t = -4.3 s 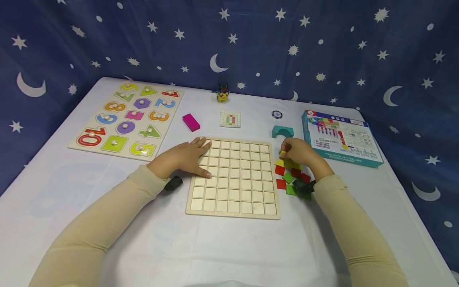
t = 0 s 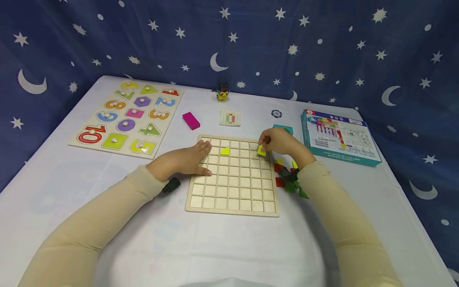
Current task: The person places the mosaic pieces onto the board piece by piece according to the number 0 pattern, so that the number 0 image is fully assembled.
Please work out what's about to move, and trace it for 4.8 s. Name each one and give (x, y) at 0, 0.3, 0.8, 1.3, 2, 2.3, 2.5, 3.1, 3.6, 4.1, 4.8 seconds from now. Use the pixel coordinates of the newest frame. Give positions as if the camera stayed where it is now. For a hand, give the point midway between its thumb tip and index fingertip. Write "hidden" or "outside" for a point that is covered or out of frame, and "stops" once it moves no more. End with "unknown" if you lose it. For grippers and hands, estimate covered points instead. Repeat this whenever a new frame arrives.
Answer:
yellow quarter-circle tile: (261, 151) (249, 151) (244, 153) stops
red square tile: (278, 167) (278, 167) (278, 167) (278, 167) (280, 168) (280, 168) (279, 168) (270, 158) (241, 150) (236, 152) (236, 152)
right hand: (261, 148) (249, 149) (242, 151) (256, 151) (278, 169) (276, 169) (276, 169) (267, 153) (239, 146) (232, 149) (257, 149)

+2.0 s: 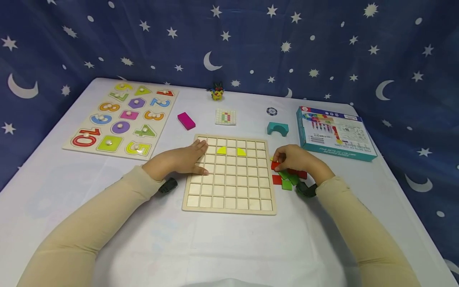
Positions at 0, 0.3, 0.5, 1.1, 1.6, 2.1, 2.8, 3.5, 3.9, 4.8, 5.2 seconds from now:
red square tile: (275, 166) (275, 165) (275, 165) (265, 156) (237, 149) (231, 151) stops
red square tile: hidden hidden hidden hidden hidden hidden hidden (292, 169) (292, 169) (284, 162) (261, 160)
right hand: (274, 166) (272, 167) (272, 167) (263, 151) (234, 145) (228, 148) (252, 147) (289, 167) (288, 170) (280, 158) (257, 155)

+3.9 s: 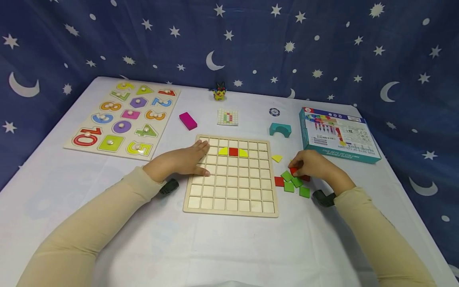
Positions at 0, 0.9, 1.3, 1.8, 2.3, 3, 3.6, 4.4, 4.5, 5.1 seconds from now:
red square tile: (294, 171) (286, 163) (263, 161) (244, 161) stops
red square tile: (305, 177) (305, 177) (305, 177) (305, 177) (305, 177) (305, 177) (305, 175) (291, 168) (287, 166) (250, 167)
right hand: (290, 171) (282, 160) (260, 157) (240, 157) (240, 159) (282, 166) (302, 176) (290, 166) (286, 165) (250, 165)

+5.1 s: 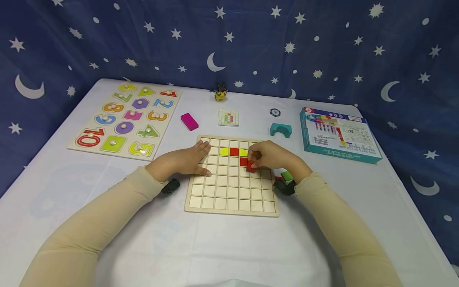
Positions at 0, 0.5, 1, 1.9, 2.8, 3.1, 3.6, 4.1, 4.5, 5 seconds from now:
red square tile: (279, 179) (279, 179) (279, 179) (279, 180) (281, 175) (269, 174) (251, 177) (245, 181) stops
right hand: (251, 165) (243, 169) (249, 169) (277, 182) (280, 172) (269, 172) (250, 174) (244, 178) (245, 176) (278, 172)

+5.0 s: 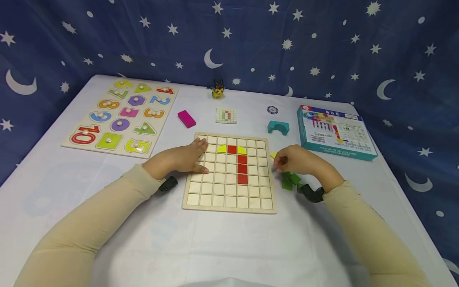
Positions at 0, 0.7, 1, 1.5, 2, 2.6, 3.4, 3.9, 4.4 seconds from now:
yellow quarter-circle tile: (292, 160) (292, 160) (291, 160) (292, 160) (289, 161) (276, 164) (252, 184) (243, 191) (242, 190)
right hand: (275, 170) (293, 170) (293, 164) (289, 161) (288, 161) (273, 165) (250, 183) (240, 189) (238, 189)

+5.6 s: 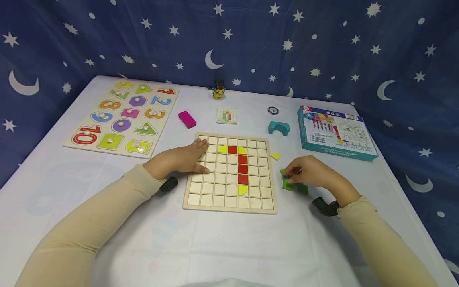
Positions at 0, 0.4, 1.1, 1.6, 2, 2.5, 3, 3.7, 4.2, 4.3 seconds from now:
green square tile: (303, 189) (303, 189) (300, 188) (288, 183) (260, 179) (237, 184) (231, 190) stops
right hand: (285, 178) (298, 185) (296, 189) (287, 183) (258, 177) (234, 182) (227, 188) (261, 166) (273, 155) (273, 156)

